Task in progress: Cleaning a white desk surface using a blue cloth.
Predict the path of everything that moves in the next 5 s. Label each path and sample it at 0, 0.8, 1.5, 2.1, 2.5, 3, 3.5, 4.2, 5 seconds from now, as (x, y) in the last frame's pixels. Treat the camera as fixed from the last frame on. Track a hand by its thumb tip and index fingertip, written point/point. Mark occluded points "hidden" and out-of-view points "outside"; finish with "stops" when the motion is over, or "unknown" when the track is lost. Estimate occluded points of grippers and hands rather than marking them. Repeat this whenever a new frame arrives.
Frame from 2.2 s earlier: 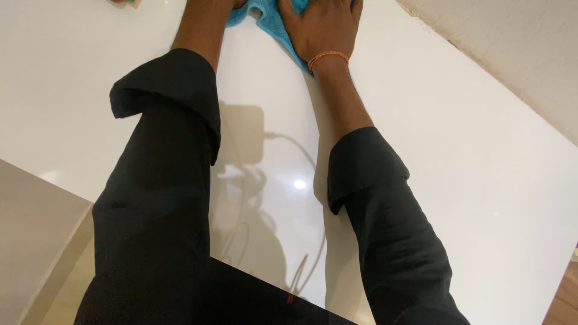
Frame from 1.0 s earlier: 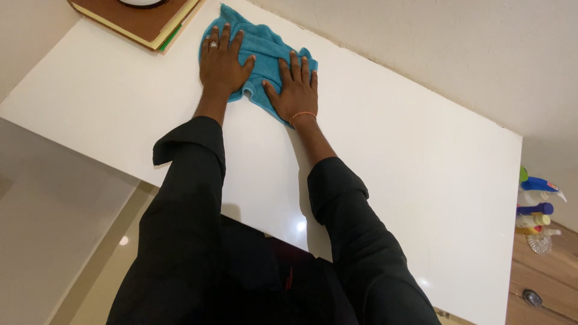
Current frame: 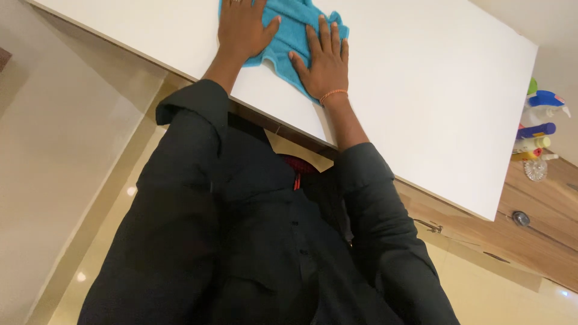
blue cloth: (285, 41) (290, 62) (290, 71) (288, 68) (302, 63) outside outside outside (370, 33)
left hand: (278, 18)/outside (278, 59)/(266, 23) (282, 66)/(261, 35) (283, 64)/(263, 31) (303, 60)/(285, 21) outside outside outside (369, 25)/(363, 1)
right hand: (291, 54)/(309, 26) (288, 95)/(291, 65) (299, 106)/(298, 76) (290, 106)/(293, 72) (305, 95)/(313, 58) (349, 20)/outside outside outside (373, 52)/(387, 31)

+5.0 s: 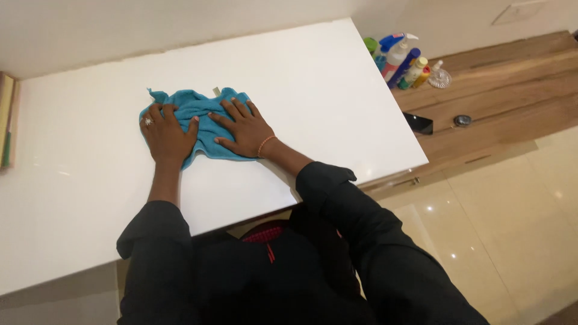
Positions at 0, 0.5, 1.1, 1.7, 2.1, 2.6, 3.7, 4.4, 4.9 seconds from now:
blue cloth: (201, 125) (224, 166) (230, 164) (244, 167) (242, 166) (226, 111) (307, 32) (326, 53) (354, 109)
left hand: (196, 117)/(174, 107) (220, 173)/(202, 160) (236, 177)/(213, 160) (240, 170)/(235, 146) (219, 135)/(220, 132) (202, 115)/(201, 105) (240, 152)/(243, 133) (233, 141)/(235, 125) (227, 142)/(229, 129)
right hand: (214, 139)/(211, 113) (243, 184)/(241, 160) (242, 180)/(234, 152) (234, 187)/(227, 145) (227, 190)/(219, 153) (213, 126)/(205, 104) (301, 23)/(313, 21) (320, 62)/(332, 43) (349, 123)/(359, 103)

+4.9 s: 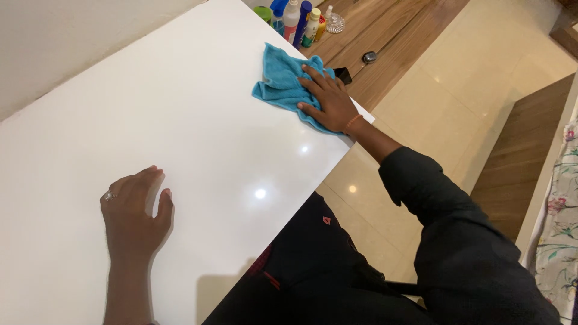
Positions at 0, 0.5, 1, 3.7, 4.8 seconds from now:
blue cloth: (296, 88) (337, 113) (329, 115) (237, 33) (268, 182)
left hand: (164, 192)/(159, 175) (162, 199)/(157, 182) (160, 205)/(156, 187) (180, 204)/(167, 181) (181, 209)/(175, 188)
right hand: (297, 106)/(299, 78) (334, 123)/(344, 110) (320, 134)/(323, 111) (209, 21)/(223, 27) (262, 211)/(243, 178)

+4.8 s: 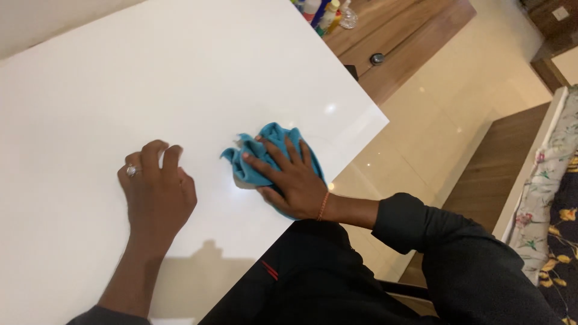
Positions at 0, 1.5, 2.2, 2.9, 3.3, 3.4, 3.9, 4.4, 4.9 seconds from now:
blue cloth: (273, 161) (217, 30) (179, 49) (230, 156) (251, 195) (249, 202) (210, 221) (168, 138) (156, 39)
left hand: (180, 174)/(178, 151) (206, 177)/(201, 157) (211, 178)/(207, 163) (185, 165)/(185, 150) (150, 138)/(150, 134) (134, 132)/(135, 128) (77, 149)/(77, 145) (80, 162)/(81, 158) (78, 168)/(76, 164)
right hand: (262, 188)/(249, 152) (202, 39)/(195, 20) (162, 74)/(152, 40) (212, 195)/(192, 162) (239, 245)/(215, 210) (237, 251)/(215, 215) (204, 277)/(167, 255) (163, 169)/(148, 156) (132, 41)/outside

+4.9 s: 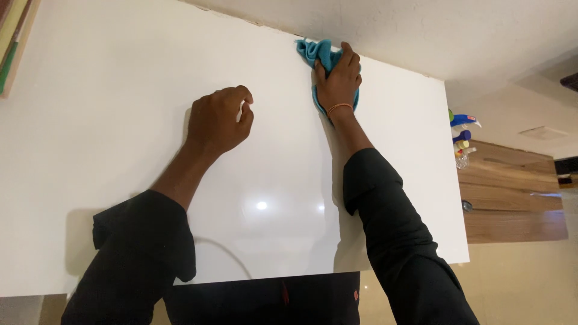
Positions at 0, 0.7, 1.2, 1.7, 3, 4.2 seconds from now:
blue cloth: (329, 70) (279, 58) (270, 116) (271, 157) (211, 221) (264, 60)
left hand: (244, 106)/(245, 103) (243, 104)/(242, 106) (249, 109)/(256, 92) (269, 128)/(274, 107) (236, 219)/(217, 188) (285, 56)/(280, 30)
right hand: (316, 63)/(340, 42) (261, 64)/(274, 39) (241, 137)/(245, 103) (277, 137)/(274, 136) (319, 106)/(317, 127) (309, 107)/(306, 123)

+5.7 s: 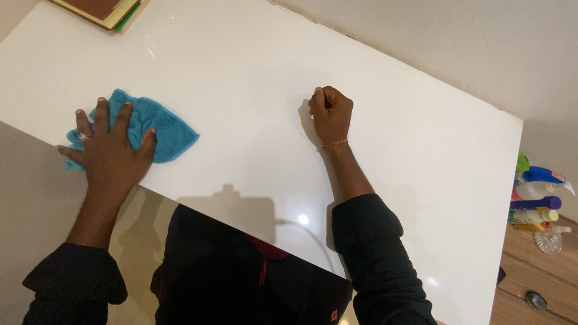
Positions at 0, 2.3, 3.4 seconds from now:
blue cloth: (135, 131) (184, 27) (21, 94)
left hand: (151, 132)/(126, 104) (199, 14)/(183, 8) (46, 77)/outside
right hand: (318, 87)/(313, 106) (312, 91)/(310, 113) (311, 101)/(307, 120)

